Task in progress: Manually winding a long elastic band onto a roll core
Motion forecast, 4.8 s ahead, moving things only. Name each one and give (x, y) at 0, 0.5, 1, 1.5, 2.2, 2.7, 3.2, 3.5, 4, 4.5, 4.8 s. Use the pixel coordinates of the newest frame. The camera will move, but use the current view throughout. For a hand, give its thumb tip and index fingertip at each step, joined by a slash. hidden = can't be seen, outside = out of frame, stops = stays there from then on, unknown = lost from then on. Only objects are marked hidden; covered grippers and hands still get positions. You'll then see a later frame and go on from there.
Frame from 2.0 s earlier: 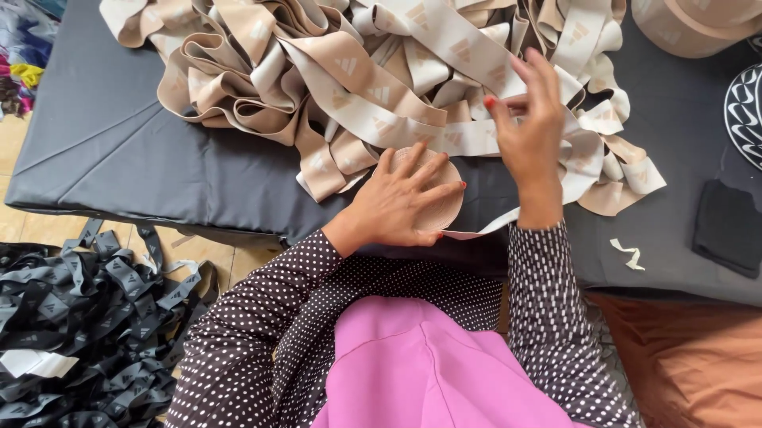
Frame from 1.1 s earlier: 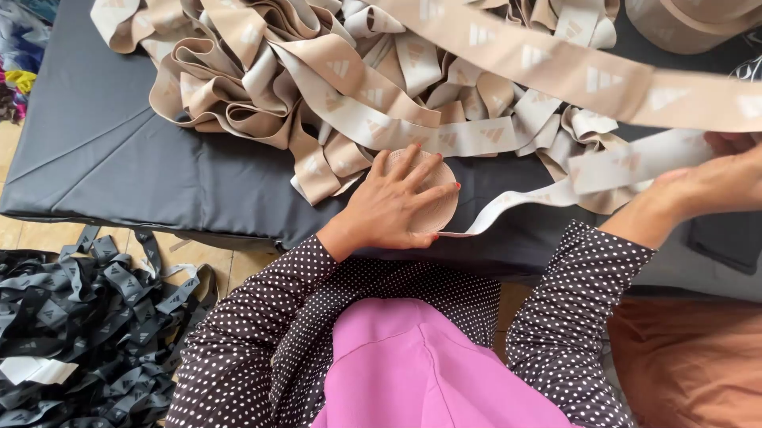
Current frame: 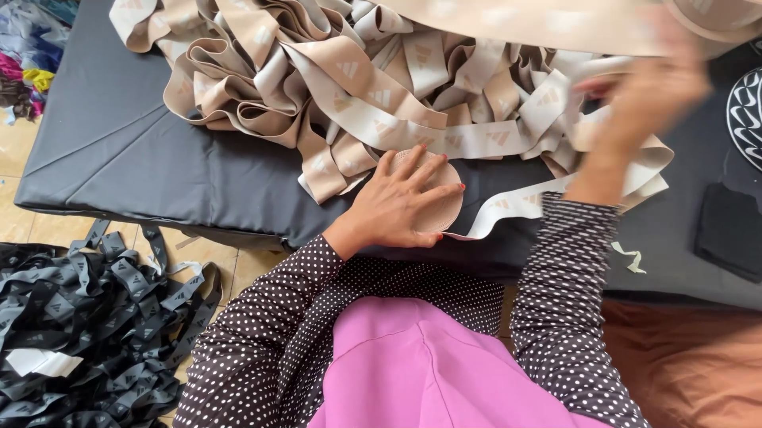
long loose beige and white elastic band: (407, 77) (406, 78) (405, 76) (405, 76) (411, 74) (408, 73) (407, 78) (408, 78) (416, 92) stops
right hand: (643, 59)/(649, 4) (569, 74)/(580, 47) (475, 32)/(456, 18) (694, 123)/(721, 92) (439, 33)/(432, 19) (744, 83)/(747, 80) (647, 128)/(683, 70) (519, 209)/(516, 208) (466, 232)/(471, 220) (469, 196)/(475, 198) (476, 209)/(514, 194)

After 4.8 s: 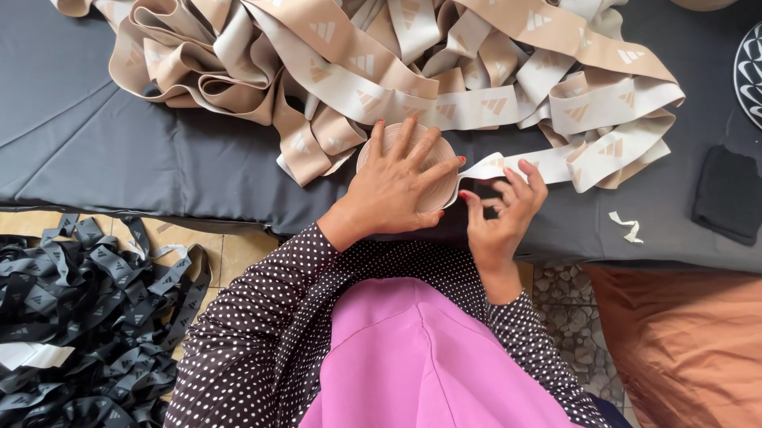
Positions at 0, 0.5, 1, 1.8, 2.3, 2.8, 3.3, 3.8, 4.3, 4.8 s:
left hand: (433, 217)/(457, 163) (437, 222)/(461, 159) (436, 222)/(459, 148) (423, 166)/(410, 123) (430, 198)/(412, 130) (407, 166)/(393, 122) (405, 164)/(391, 128) (406, 160)/(380, 118) (415, 171)/(402, 115) (414, 167)/(391, 106)
right hand: (468, 187)/(509, 171) (438, 231)/(461, 192) (452, 200)/(463, 165) (458, 170)/(458, 158) (463, 168)/(452, 142) (471, 165)/(454, 140) (467, 161)/(455, 136) (463, 155)/(454, 132) (458, 149)/(450, 127) (464, 139)/(450, 117)

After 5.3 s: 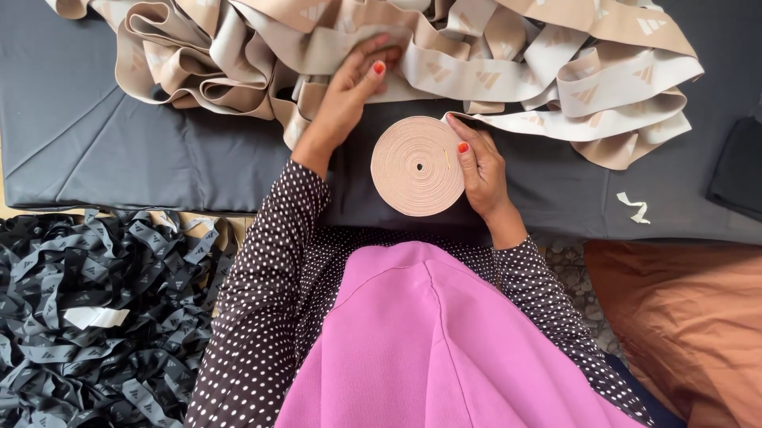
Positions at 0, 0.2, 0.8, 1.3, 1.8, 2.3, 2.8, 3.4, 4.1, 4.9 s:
long loose beige and white elastic band: (405, 50) (405, 49) (409, 61) (406, 64) (407, 64) (407, 66) (407, 61) stops
left hand: (383, 67)/(387, 37) (377, 43)/(381, 13) (422, 187)/(398, 127) (439, 229)/(437, 165) (443, 235)/(434, 139) (438, 230)/(454, 150) (464, 218)/(425, 133) (428, 235)/(450, 154) (456, 214)/(429, 127) (438, 228)/(452, 136)
right hand: (462, 146)/(451, 121) (462, 146)/(450, 122) (463, 157)/(451, 132) (466, 159)/(454, 132) (459, 159)/(453, 135) (459, 156)/(449, 137) (457, 158)/(450, 138) (456, 157)/(448, 140) (460, 155)/(457, 139) (452, 158)/(454, 141)

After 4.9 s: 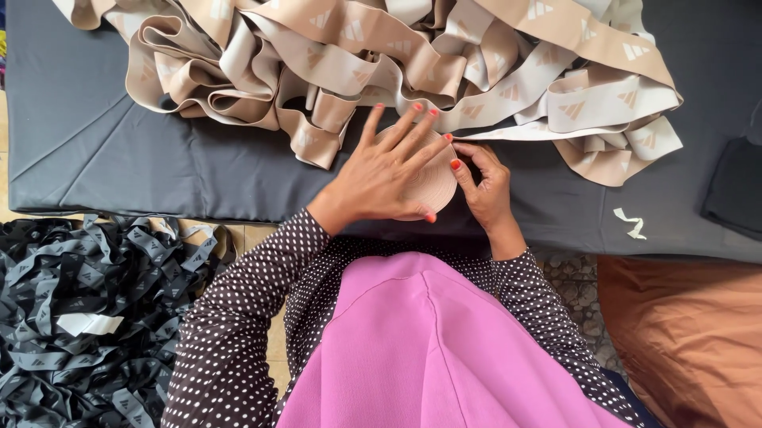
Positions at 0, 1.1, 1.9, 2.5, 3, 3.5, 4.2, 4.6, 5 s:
left hand: (436, 228)/(450, 138) (422, 235)/(447, 157) (461, 220)/(449, 152) (432, 229)/(458, 175) (426, 242)/(453, 180) (459, 221)/(428, 135) (426, 229)/(446, 163) (450, 215)/(457, 166) (432, 231)/(450, 173)

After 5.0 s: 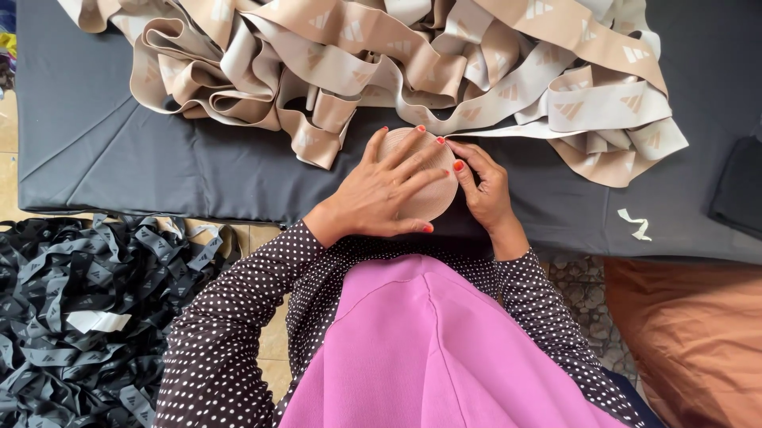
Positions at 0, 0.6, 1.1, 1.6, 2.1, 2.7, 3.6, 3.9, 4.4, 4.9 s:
left hand: (432, 231)/(450, 173) (444, 220)/(441, 154) (461, 213)/(437, 140) (436, 221)/(443, 154) (436, 240)/(442, 152) (430, 228)/(433, 143) (440, 240)/(438, 146) (452, 213)/(445, 149) (416, 227)/(443, 169) (453, 206)/(441, 138)
right hand: (454, 161)/(445, 142) (457, 161)/(448, 141) (454, 162)/(447, 141) (450, 165)/(447, 144) (447, 167)/(446, 146) (452, 166)/(443, 146) (447, 167)/(444, 147) (450, 166)/(447, 141) (441, 171)/(443, 143) (451, 168)/(443, 142)

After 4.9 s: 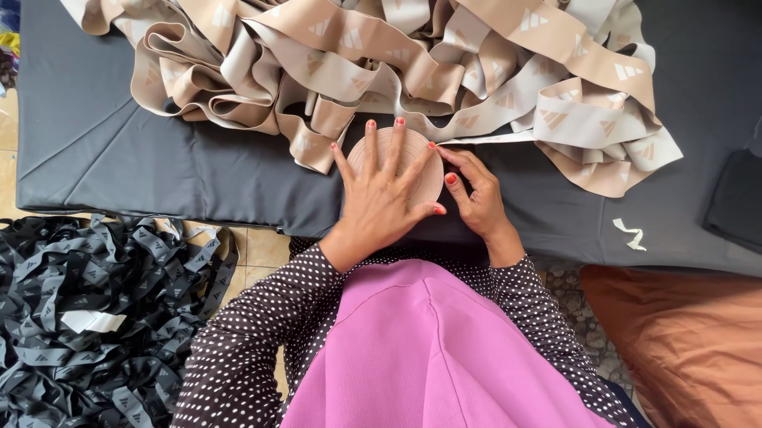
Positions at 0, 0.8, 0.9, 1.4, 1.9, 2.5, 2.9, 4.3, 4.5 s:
left hand: (447, 213)/(437, 145) (415, 232)/(445, 176) (417, 231)/(445, 176) (436, 206)/(416, 133) (423, 231)/(430, 151) (448, 215)/(436, 160) (418, 230)/(434, 173) (413, 228)/(435, 164) (425, 233)/(434, 155)

